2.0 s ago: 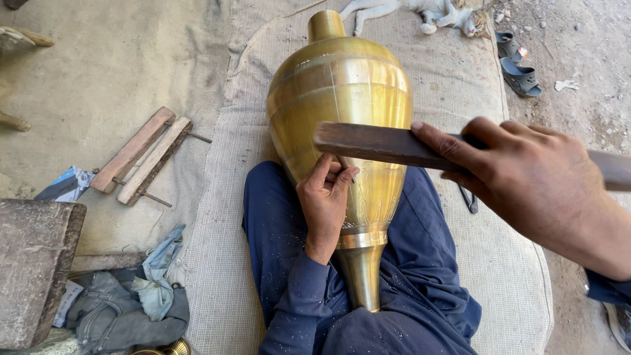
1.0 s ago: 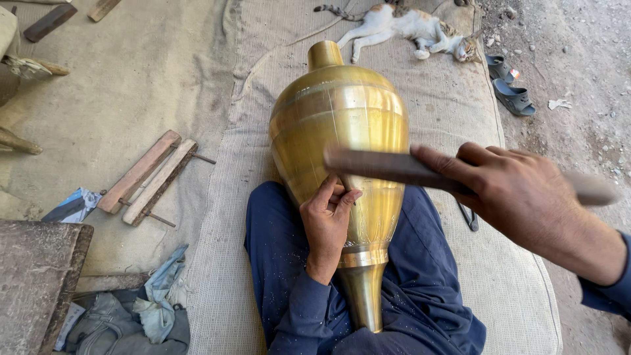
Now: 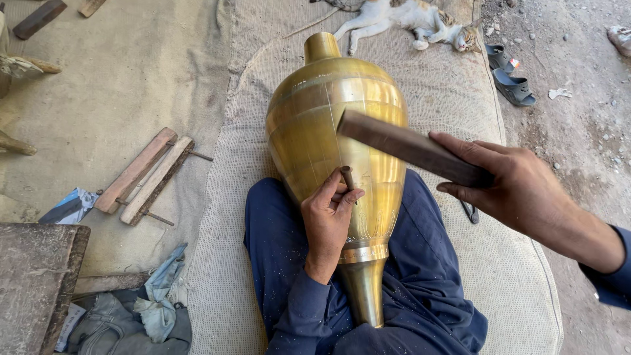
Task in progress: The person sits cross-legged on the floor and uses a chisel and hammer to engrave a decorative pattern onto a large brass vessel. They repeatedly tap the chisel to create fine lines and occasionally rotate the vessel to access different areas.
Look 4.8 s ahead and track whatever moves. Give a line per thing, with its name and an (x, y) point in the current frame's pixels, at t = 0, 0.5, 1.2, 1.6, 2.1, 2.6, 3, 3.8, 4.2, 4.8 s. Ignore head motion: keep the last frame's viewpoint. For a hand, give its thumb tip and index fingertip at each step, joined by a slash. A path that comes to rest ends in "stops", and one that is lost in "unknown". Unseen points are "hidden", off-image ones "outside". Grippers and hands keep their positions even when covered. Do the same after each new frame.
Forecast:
dark wooden mallet stick: (454, 163) (453, 167) (478, 184) (478, 191) (478, 199) (450, 211) (467, 181) (456, 177) stops
small metal chisel: (350, 181) (353, 183) (358, 189) (358, 192) (348, 186) (353, 166) (358, 165) (356, 168) (355, 170) (353, 172)
left hand: (360, 190)/(346, 164) (363, 193)/(352, 169) (366, 197)/(355, 171) (366, 202)/(357, 174) (354, 194)/(346, 171) (360, 181)/(358, 148) (363, 181)/(365, 149) (360, 183)/(359, 152) (359, 185)/(359, 154) (359, 189)/(358, 156)
right hand: (446, 194)/(433, 136) (452, 199)/(438, 139) (464, 211)/(442, 165) (464, 217)/(446, 172) (468, 225)/(460, 173) (442, 234)/(448, 184) (446, 210)/(464, 153) (448, 206)/(451, 160) (449, 206)/(448, 156) (446, 204)/(442, 152)

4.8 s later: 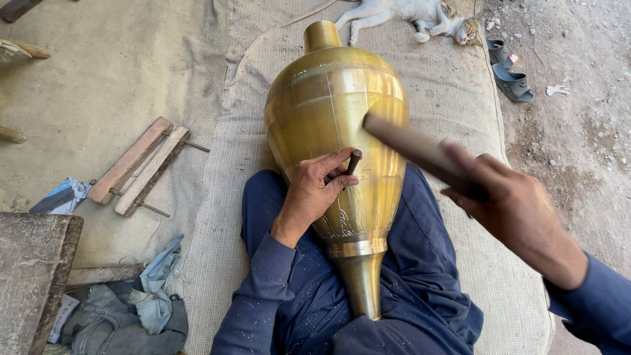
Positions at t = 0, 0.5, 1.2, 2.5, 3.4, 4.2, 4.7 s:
dark wooden mallet stick: (458, 172) (470, 187) (463, 188) (463, 198) (442, 187) (444, 208) (444, 223)
small metal chisel: (352, 165) (351, 169) (348, 174) (343, 181) (338, 185) hidden hidden
left hand: (358, 183)/(357, 149) (355, 184)/(353, 150) (354, 188)/(351, 151) (352, 190)/(347, 176) (350, 195)/(341, 184) (343, 202)/(335, 193) (346, 202)/(337, 188)
right hand: (445, 198)/(443, 145) (445, 213)/(435, 157) (436, 212)/(427, 157) (433, 222)/(416, 164) (432, 221)/(421, 158) (425, 235)/(403, 184) (419, 245)/(403, 190)

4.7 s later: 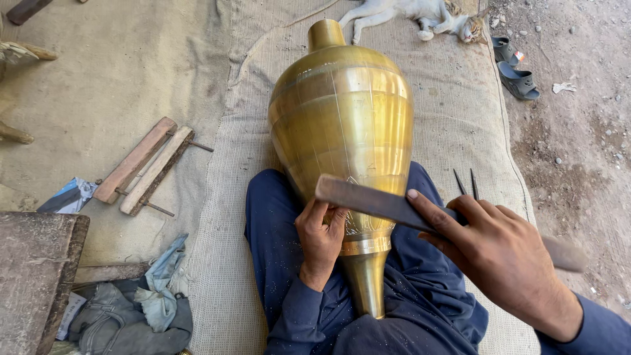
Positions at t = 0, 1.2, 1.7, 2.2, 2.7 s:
dark wooden mallet stick: (449, 223) (409, 196) (450, 190) (476, 229) (465, 244)
small metal chisel: hidden hidden hidden (367, 188) (379, 193)
left hand: (349, 202)/(341, 187) (346, 201)/(325, 191) (356, 197)/(348, 192) (370, 201)/(375, 171) (374, 205)/(391, 183)
right hand: (423, 245)/(407, 189) (414, 222)/(392, 158) (444, 220)/(417, 162) (451, 250)/(458, 191) (445, 266)/(475, 221)

